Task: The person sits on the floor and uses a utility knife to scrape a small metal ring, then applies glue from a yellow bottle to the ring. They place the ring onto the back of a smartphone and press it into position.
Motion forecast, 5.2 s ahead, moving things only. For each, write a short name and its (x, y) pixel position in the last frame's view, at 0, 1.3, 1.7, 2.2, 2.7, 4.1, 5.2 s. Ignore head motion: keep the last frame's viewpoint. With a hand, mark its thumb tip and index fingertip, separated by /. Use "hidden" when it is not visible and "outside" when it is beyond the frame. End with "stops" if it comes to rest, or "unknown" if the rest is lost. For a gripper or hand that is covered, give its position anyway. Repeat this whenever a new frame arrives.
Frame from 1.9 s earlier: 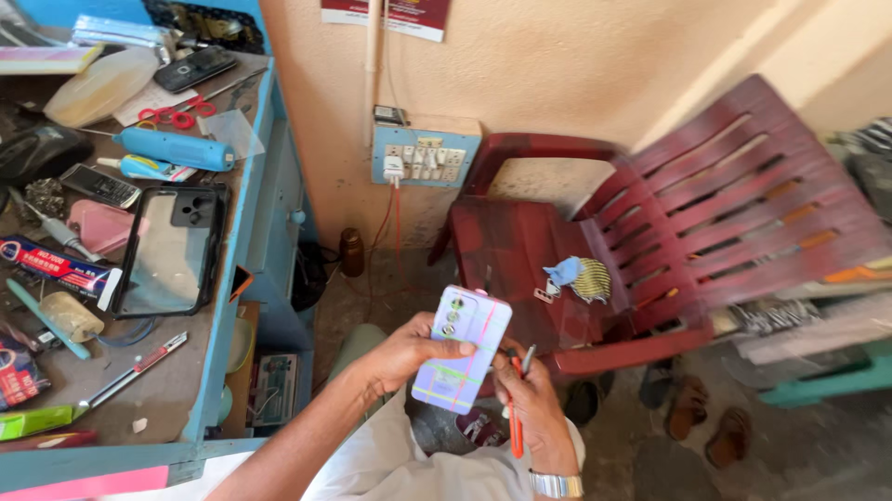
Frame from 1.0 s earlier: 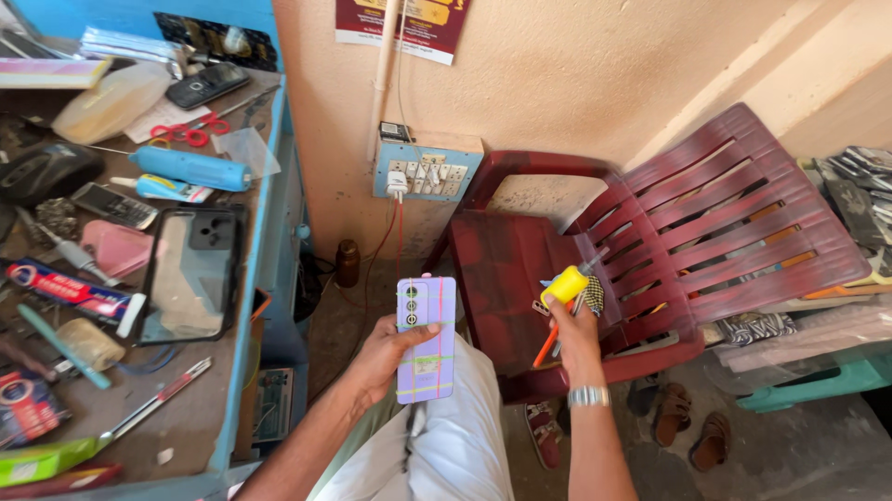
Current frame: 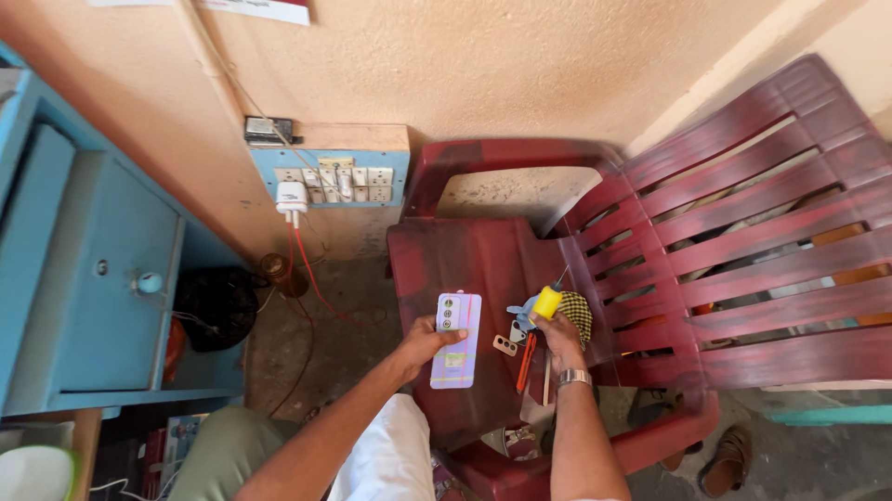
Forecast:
yellow squeeze bottle: (546, 302) (564, 303) (490, 419) outside outside (372, 474) (531, 281)
small metal camera ring piece: hidden hidden (389, 365) (314, 428) (314, 419) (294, 427) (292, 428)
left hand: (468, 332)/(467, 326) (468, 310)/(455, 316) (366, 355)/(406, 326) (308, 436)/(326, 382) (304, 429)/(315, 381) (284, 432)/(302, 387) (281, 429)/(302, 391)
right hand: (529, 313)/(535, 306) (542, 320)/(553, 305) (481, 444)/(493, 398) outside/(418, 456) outside/(380, 446) (400, 494)/(402, 433) (520, 284)/(541, 269)

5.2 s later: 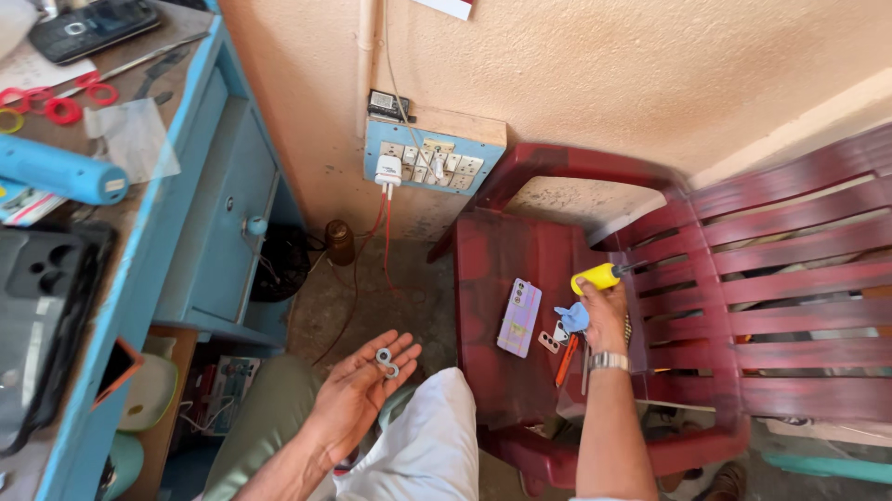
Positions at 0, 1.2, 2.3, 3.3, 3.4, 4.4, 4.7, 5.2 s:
yellow squeeze bottle: (596, 278) (560, 288) stops
orange utility knife: (566, 360) (566, 359) (446, 467) (422, 447) (425, 452) (395, 465) stops
small metal camera ring piece: (387, 363) (419, 356) (385, 403) (378, 412) (378, 415) stops
left hand: (383, 362)/(396, 334) (415, 349)/(425, 329) (382, 406)/(389, 370) (370, 418)/(380, 387) (369, 419)/(381, 388) (366, 428)/(379, 396) stops
right hand: (579, 281)/(599, 271) (552, 357)/(564, 354) outside/(452, 442) (432, 483)/(427, 435) (432, 483)/(425, 438) (418, 491)/(416, 447) stops

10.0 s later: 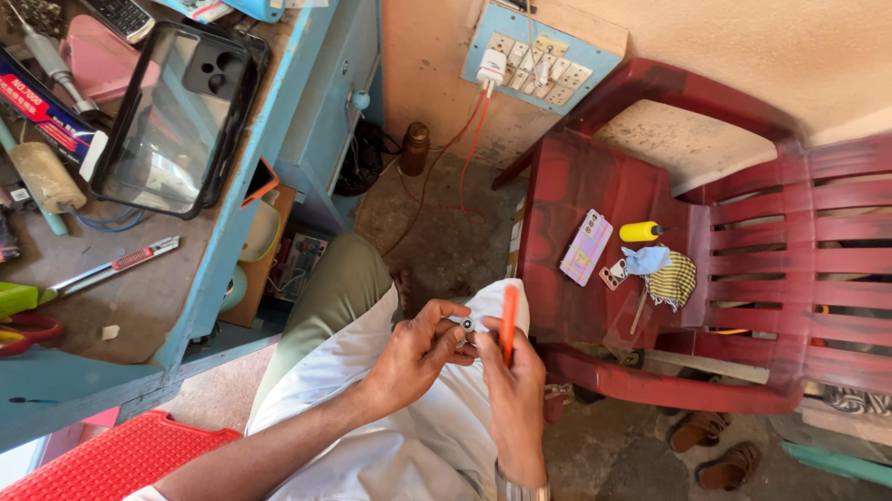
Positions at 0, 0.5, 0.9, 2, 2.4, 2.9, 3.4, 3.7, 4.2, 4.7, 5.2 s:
orange utility knife: (507, 330) (506, 323) (499, 322) (476, 359) (473, 358) (468, 359) (465, 357) stops
small metal camera ring piece: (466, 328) (473, 333) (465, 345) (443, 327) (443, 327) (443, 325) (443, 323) stops
left hand: (455, 330)/(464, 316) (465, 336)/(476, 321) (459, 332)/(487, 332) (427, 323)/(448, 305) (427, 324)/(449, 305) (431, 323)/(450, 307) (432, 323)/(449, 305) stops
right hand: (485, 335)/(482, 326) (483, 333)/(480, 335) (480, 339)/(474, 343) (489, 389)/(489, 356) (491, 393)/(486, 354) (478, 389)/(482, 358) (475, 387)/(478, 356) (482, 393)/(476, 357) (474, 389)/(473, 358) (474, 385)/(473, 357) (461, 382)/(472, 352)

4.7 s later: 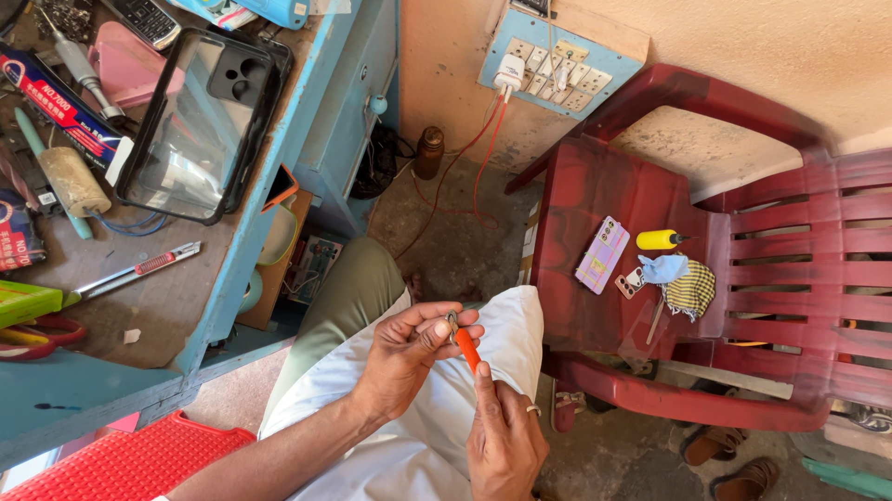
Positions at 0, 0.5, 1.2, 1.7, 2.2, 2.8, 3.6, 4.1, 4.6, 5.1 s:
orange utility knife: (474, 360) (472, 360) (479, 364) (475, 358) (476, 358) (475, 358) (470, 352) (470, 352) (471, 353) (516, 346)
left hand: (441, 326)/(456, 309) (441, 323)/(457, 306) (436, 315)/(456, 301) (440, 319)/(459, 303) (440, 319)/(459, 303) (441, 319)/(460, 305) (442, 319)/(457, 302) (443, 321)/(458, 302) (440, 321)/(457, 303) (460, 345)/(437, 280)
right hand: (486, 392)/(486, 364) (473, 388)/(485, 359) (479, 391)/(492, 363) (481, 390)/(489, 356) (481, 391)/(489, 357) (483, 391)/(487, 359) (476, 384)/(484, 353) (473, 382)/(483, 352) (474, 380)/(484, 352) (491, 363)/(485, 353)

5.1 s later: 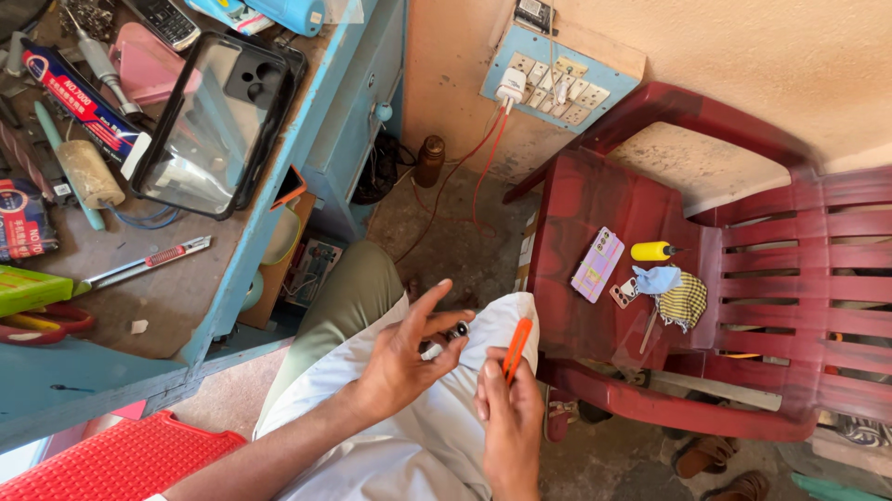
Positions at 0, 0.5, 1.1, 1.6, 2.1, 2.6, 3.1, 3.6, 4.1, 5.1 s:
orange utility knife: (516, 351) (505, 344) (515, 350) (523, 360) (535, 360) (535, 359) (506, 356) (486, 368) (476, 362) (466, 362)
small metal camera ring piece: (457, 331) (468, 344) (474, 350) (479, 353) (481, 355) (475, 351) (459, 327) stops
left hand: (462, 348)/(441, 283) (467, 363)/(459, 303) (471, 360)/(469, 339) (475, 369)/(485, 342) (478, 372)/(486, 345) (476, 368)/(485, 339) (446, 320)/(469, 309) (443, 322)/(463, 307) (448, 326)/(461, 308) (448, 334)/(452, 319)
right hand: (492, 367)/(485, 358) (489, 351)/(479, 349) (487, 360)/(481, 357) (494, 360)/(484, 356) (495, 363)/(483, 354) (495, 360)/(484, 358) (506, 375)/(494, 353) (481, 391)/(499, 352) (478, 393)/(486, 354) (465, 402)/(475, 356)

